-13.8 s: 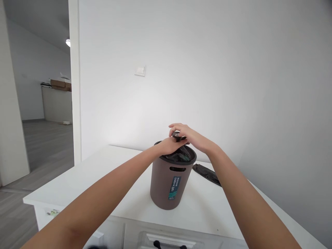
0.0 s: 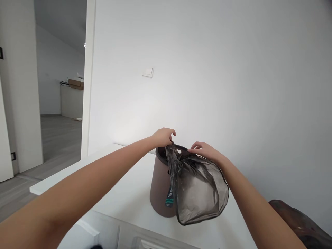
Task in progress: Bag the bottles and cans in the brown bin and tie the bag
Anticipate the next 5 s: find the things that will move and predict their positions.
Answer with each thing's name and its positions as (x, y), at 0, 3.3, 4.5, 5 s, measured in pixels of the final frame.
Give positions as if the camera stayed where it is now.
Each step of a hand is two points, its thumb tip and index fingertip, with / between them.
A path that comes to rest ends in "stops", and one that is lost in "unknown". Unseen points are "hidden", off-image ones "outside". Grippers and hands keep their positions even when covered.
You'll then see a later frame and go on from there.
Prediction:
translucent black trash bag with bottles and cans: (301, 227) (290, 237) outside outside
empty translucent black trash bag: (196, 185) (207, 186) stops
right hand: (189, 152)/(191, 153) (269, 237)/outside unknown

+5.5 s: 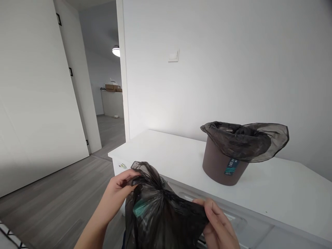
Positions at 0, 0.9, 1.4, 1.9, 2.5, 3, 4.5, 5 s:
translucent black trash bag with bottles and cans: (161, 216) (143, 235) (151, 242) (153, 245) (148, 244) (151, 245) (161, 136) (174, 140)
left hand: (141, 182)/(142, 184) (134, 194)/(134, 197) (139, 196)/(141, 197) (134, 189)/(139, 187) (120, 180)/(123, 179) (113, 172)/(116, 168) unknown
right hand: (205, 203)/(203, 218) (151, 233)/(156, 243) (173, 225)/(175, 235) (176, 216)/(177, 220) (176, 236)/(178, 248) (200, 215)/(191, 209) (199, 118)/(195, 116) unknown

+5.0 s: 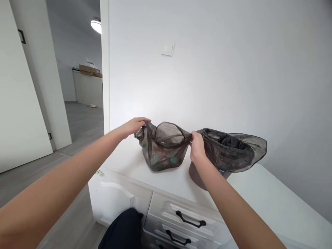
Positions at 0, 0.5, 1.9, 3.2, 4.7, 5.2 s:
translucent black trash bag with bottles and cans: (164, 147) (163, 157) hidden (140, 162) stops
left hand: (146, 124)/(151, 123) (157, 177)/(162, 168) (134, 175)/(133, 163) (102, 160)/(102, 156) (102, 160)/(106, 157) (102, 164)/(108, 160)

